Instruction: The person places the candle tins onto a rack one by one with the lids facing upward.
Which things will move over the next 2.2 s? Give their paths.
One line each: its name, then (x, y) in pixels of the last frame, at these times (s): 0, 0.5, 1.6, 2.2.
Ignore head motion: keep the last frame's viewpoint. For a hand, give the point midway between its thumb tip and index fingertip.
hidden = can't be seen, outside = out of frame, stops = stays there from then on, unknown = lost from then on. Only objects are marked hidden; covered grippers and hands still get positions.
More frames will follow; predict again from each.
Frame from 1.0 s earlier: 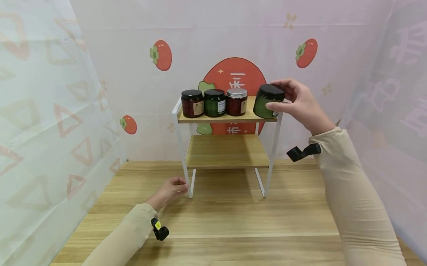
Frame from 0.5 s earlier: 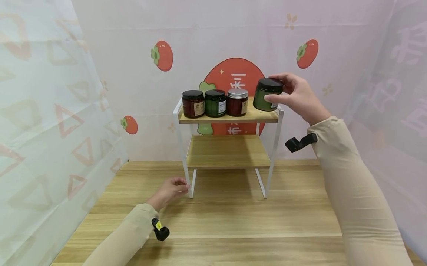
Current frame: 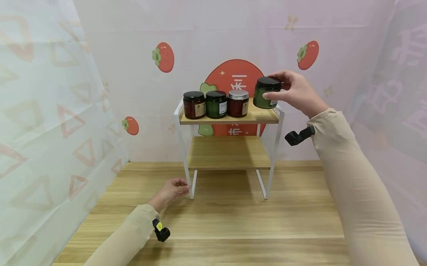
green candle jar with black lid: (267, 93) (265, 95) (260, 102) (260, 103)
right hand: (266, 87) (264, 90) (260, 96) (260, 97)

